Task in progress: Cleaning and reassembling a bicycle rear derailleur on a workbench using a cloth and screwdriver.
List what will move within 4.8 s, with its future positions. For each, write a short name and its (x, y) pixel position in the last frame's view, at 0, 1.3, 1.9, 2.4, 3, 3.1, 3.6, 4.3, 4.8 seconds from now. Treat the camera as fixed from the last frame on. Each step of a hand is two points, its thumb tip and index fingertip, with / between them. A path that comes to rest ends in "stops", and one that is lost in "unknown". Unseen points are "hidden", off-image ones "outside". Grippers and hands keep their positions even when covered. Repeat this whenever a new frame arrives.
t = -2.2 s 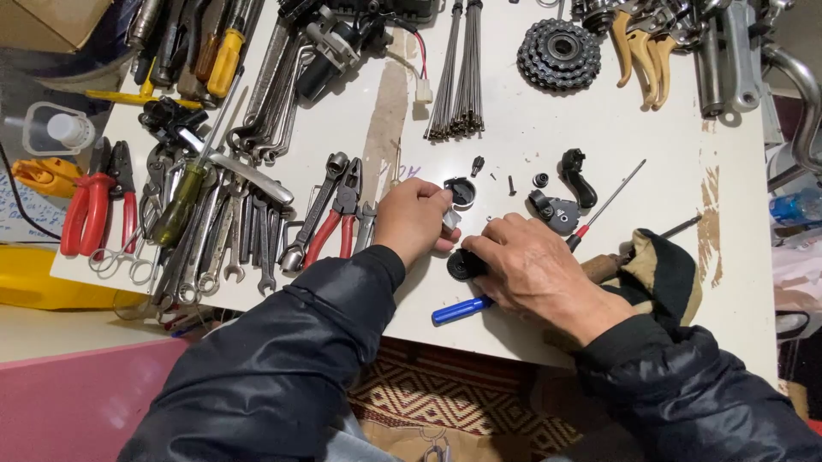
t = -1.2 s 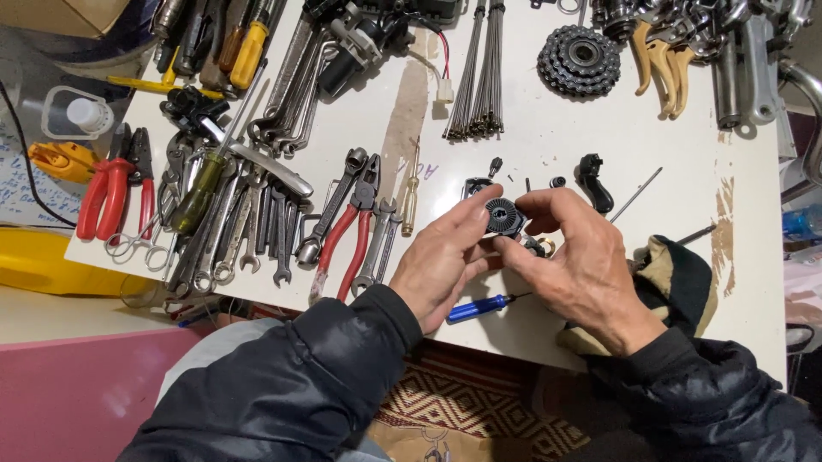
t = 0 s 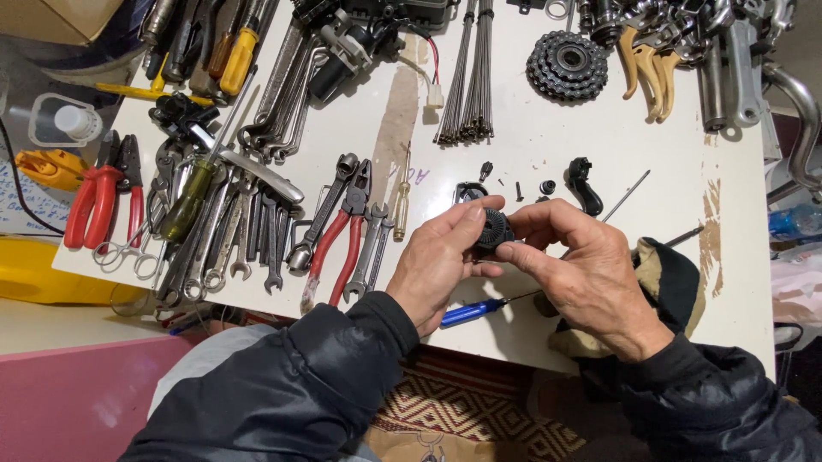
round black ribbed plastic part: (492, 230) (566, 263) (597, 277) (595, 262) (592, 271) (586, 268) (587, 256) (570, 240) (582, 256)
black and tan striped cloth: (658, 290) (685, 338) (652, 336) (637, 330) (614, 323) (610, 321) (608, 307) (629, 291) (609, 307)
left hand: (478, 209)/(499, 201) (562, 251)/(567, 243) (606, 290)/(614, 275) (601, 263)/(594, 252) (601, 279)/(596, 263) (597, 278)/(589, 256) (600, 266)/(596, 248) (570, 238)/(584, 219) (593, 259)/(607, 234)
right hand: (501, 244)/(508, 220) (752, 339)/(725, 271) (661, 321)/(639, 259) (670, 315)/(654, 250) (636, 297)/(637, 244) (627, 300)/(628, 251) (624, 290)/(633, 242) (669, 250)/(677, 206) (626, 287)/(624, 250)

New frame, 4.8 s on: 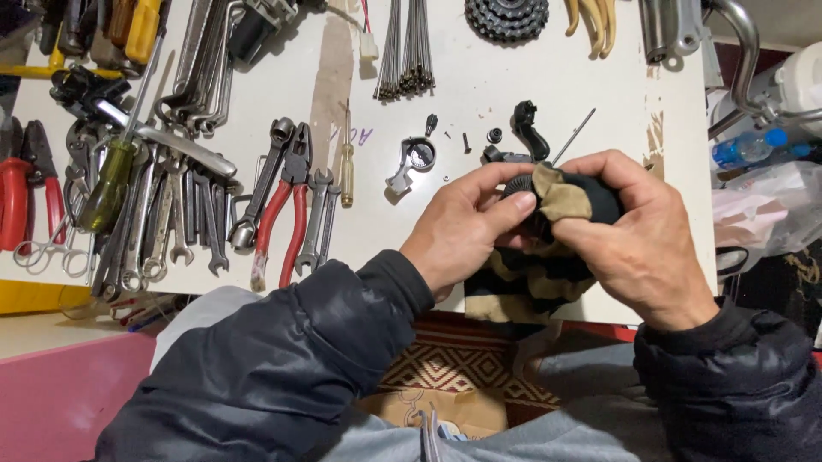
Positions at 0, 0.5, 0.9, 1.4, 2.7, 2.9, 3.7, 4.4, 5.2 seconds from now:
round black ribbed plastic part: (521, 198) (523, 191) (520, 187) (514, 185) (507, 182) (503, 183) (509, 181) (530, 200) (527, 195)
black and tan striped cloth: (545, 244) (553, 237) (537, 248) (522, 259) (517, 258) (513, 262) (515, 261) (544, 249) (561, 240)
left hand: (531, 200)/(545, 173) (524, 185)/(534, 164) (523, 185)/(530, 168) (521, 186)/(522, 173) (510, 169)/(496, 174) (506, 166)/(492, 174) (502, 170)/(496, 173) (515, 185)/(528, 182) (527, 188)/(523, 180)
right hand: (564, 224)/(560, 187) (589, 190)/(589, 159) (563, 226)/(558, 190) (554, 230)/(544, 199) (536, 227)/(539, 191) (513, 238)/(517, 211) (539, 238)/(536, 203) (571, 187)/(571, 152) (599, 178)/(577, 167)

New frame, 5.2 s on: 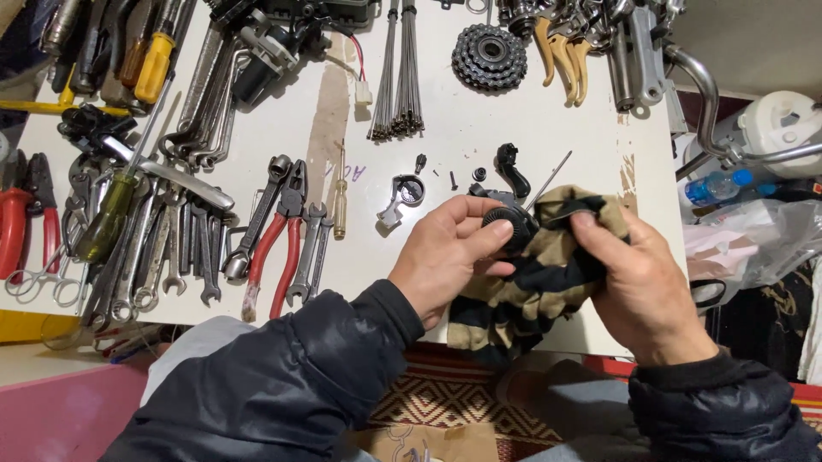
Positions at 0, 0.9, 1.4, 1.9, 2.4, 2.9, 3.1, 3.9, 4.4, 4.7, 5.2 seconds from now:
round black ribbed plastic part: (509, 230) (535, 253) (511, 221) (516, 233) (526, 244) (516, 248) (530, 244) (512, 229) (515, 238) (511, 241) (516, 245)
black and tan striped cloth: (542, 272) (560, 283) (537, 286) (539, 291) (555, 298) (548, 307) (557, 298) (545, 287) (550, 298) stops
left hand: (508, 224)/(506, 216) (532, 259)/(554, 239) (503, 210)/(515, 198) (525, 235)/(523, 210) (536, 257)/(539, 235) (529, 258)/(525, 229) (536, 257)/(538, 230) (519, 236)/(519, 211) (527, 245)/(524, 227) (526, 251)/(520, 227) (529, 257)/(525, 232)
right hand: (574, 215)/(555, 204) (567, 251)/(550, 230) (570, 258)/(554, 225) (574, 277)/(559, 240) (561, 261)/(561, 249) (562, 283)/(551, 257) (557, 261)/(561, 246) (563, 263)/(548, 216) (560, 276)/(554, 262) (562, 277)/(553, 259) (563, 281)/(540, 259)

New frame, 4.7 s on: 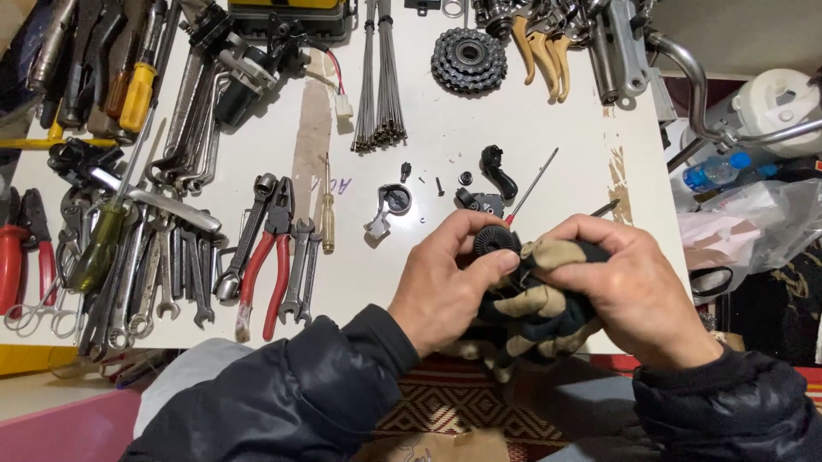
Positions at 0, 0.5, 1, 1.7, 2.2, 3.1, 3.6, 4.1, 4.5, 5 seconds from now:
black and tan striped cloth: (537, 302) (540, 306) (528, 308) (534, 302) (534, 300) (559, 290) (549, 290) (542, 296) (531, 300) (533, 298)
left hand: (511, 256)/(505, 232) (515, 262)/(510, 236) (499, 247)/(507, 238) (506, 246)/(515, 224) (503, 242)/(511, 222) (502, 249)/(505, 220) (524, 265)/(532, 235) (520, 262)/(522, 231) (501, 265)/(516, 248) (501, 271)/(520, 240)
right hand: (551, 280)/(541, 261) (552, 283)/(528, 263) (533, 271)/(530, 257) (566, 283)/(541, 248) (565, 276)/(546, 243) (587, 237)/(581, 219) (564, 243)/(556, 221) (569, 265)/(550, 237) (545, 267)/(524, 241) (537, 258)/(521, 243)

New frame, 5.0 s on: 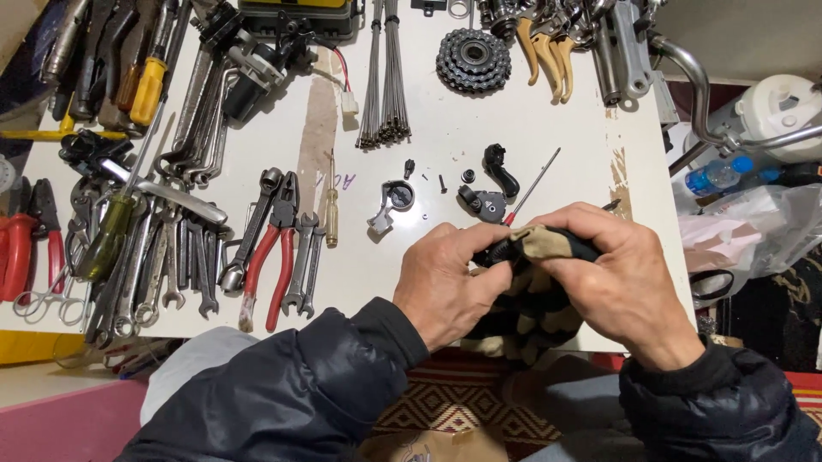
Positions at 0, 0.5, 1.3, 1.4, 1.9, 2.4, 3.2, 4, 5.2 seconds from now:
round black ribbed plastic part: (496, 252) (498, 246) (498, 260) (494, 261) (488, 263) (497, 236) (501, 238) (504, 223) (501, 229)
left hand: (501, 266)/(520, 235) (508, 260)/(516, 230) (500, 271)/(519, 251) (499, 269)/(520, 247) (494, 274)/(515, 245) (512, 256)/(512, 226) (514, 255)/(519, 225) (494, 217)/(509, 218) (497, 228)/(511, 223)
right hand: (536, 253)/(520, 238) (547, 255)/(535, 234) (535, 263)/(527, 245) (533, 265)/(524, 245) (518, 259)/(509, 253) (532, 253)/(524, 236) (535, 255)/(542, 242) (535, 251)/(541, 235) (541, 236)/(538, 219)

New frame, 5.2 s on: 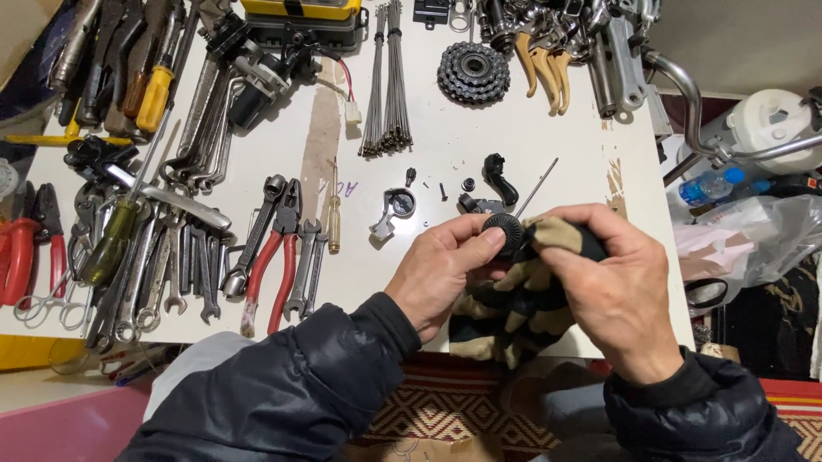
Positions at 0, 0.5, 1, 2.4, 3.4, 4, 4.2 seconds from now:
round black ribbed plastic part: (503, 236) (501, 243) (502, 249) (484, 224) (497, 229) (502, 234) (503, 239)
black and tan striped cloth: (521, 293) (522, 293) (524, 297) (523, 310) (519, 306) (524, 313) (522, 315)
left hand: (500, 235)/(514, 230) (485, 224)/(510, 220) (497, 226)/(517, 231) (499, 233)/(496, 209) (503, 245)/(505, 207) (511, 253)/(513, 211) (513, 260)/(516, 219)
right hand: (543, 242)/(540, 226) (536, 250)/(528, 231) (536, 256)/(530, 235) (535, 273)/(518, 255) (533, 263)/(529, 236) (535, 261)/(534, 252) (533, 271)/(534, 261)

